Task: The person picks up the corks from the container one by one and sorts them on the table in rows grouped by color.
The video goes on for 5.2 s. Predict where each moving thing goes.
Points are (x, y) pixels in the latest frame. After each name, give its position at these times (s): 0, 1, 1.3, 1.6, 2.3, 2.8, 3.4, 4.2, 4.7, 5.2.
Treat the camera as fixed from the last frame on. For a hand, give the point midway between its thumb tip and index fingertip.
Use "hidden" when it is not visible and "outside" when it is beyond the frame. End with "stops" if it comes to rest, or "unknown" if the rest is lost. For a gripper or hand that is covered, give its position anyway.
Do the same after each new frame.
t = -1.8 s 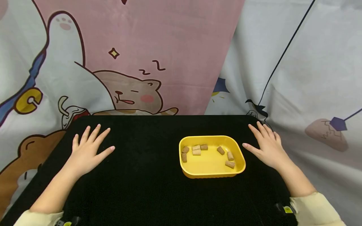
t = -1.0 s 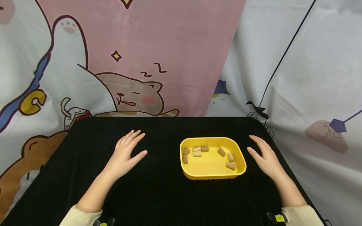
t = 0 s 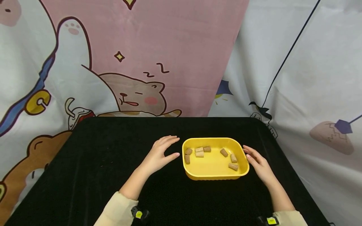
light tan cork: (200, 154) (200, 154) (200, 154) (200, 154) (200, 154) (200, 154) (200, 154) (200, 155) (204, 150) (199, 147)
left hand: (183, 147) (198, 147) (200, 147) (204, 149) (208, 156) (208, 155) (209, 154) (208, 156) (209, 152) (205, 148)

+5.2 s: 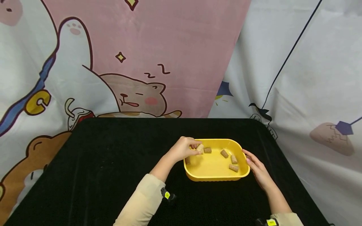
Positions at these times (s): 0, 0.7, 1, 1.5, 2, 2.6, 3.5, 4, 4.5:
light tan cork: (200, 148) (184, 143) (178, 141) (170, 143) (168, 146) stops
left hand: (205, 149) (190, 143) (183, 143) (174, 144) (173, 147) (174, 149) (174, 142) (188, 144) (195, 144)

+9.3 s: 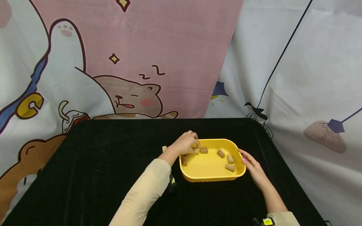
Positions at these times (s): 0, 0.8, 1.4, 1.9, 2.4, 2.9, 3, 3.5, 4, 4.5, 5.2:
light tan cork: (196, 151) (198, 145) (193, 136) (187, 133) (176, 132) (164, 136) (161, 137) (154, 145) (156, 150) stops
left hand: (202, 151) (203, 145) (199, 137) (191, 133) (180, 133) (167, 137) (164, 138) (157, 145) (159, 148) stops

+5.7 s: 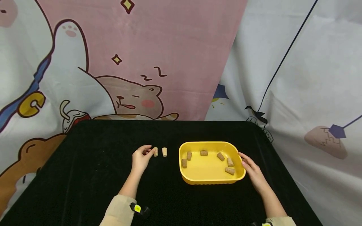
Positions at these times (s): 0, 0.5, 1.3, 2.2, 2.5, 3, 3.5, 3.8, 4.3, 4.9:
light tan cork: (230, 171) (230, 171) (230, 171) (230, 171) (230, 171) (230, 171) (231, 171) (231, 172) (230, 169) (229, 163)
left hand: (157, 148) (169, 145) (213, 157) (234, 167) (236, 169) (235, 170) (237, 173) (237, 174) (236, 170) (235, 164)

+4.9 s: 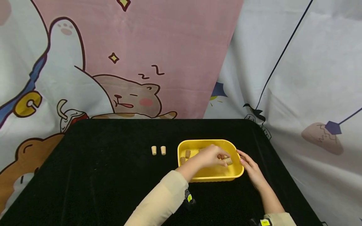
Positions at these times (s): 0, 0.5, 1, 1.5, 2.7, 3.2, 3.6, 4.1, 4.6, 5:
light tan cork: (227, 161) (225, 154) (214, 152) (192, 148) (151, 140) (147, 148) (145, 150) stops
left hand: (233, 162) (231, 156) (221, 152) (199, 149) (156, 141) (151, 148) (150, 149) (150, 151) (149, 149) (150, 144)

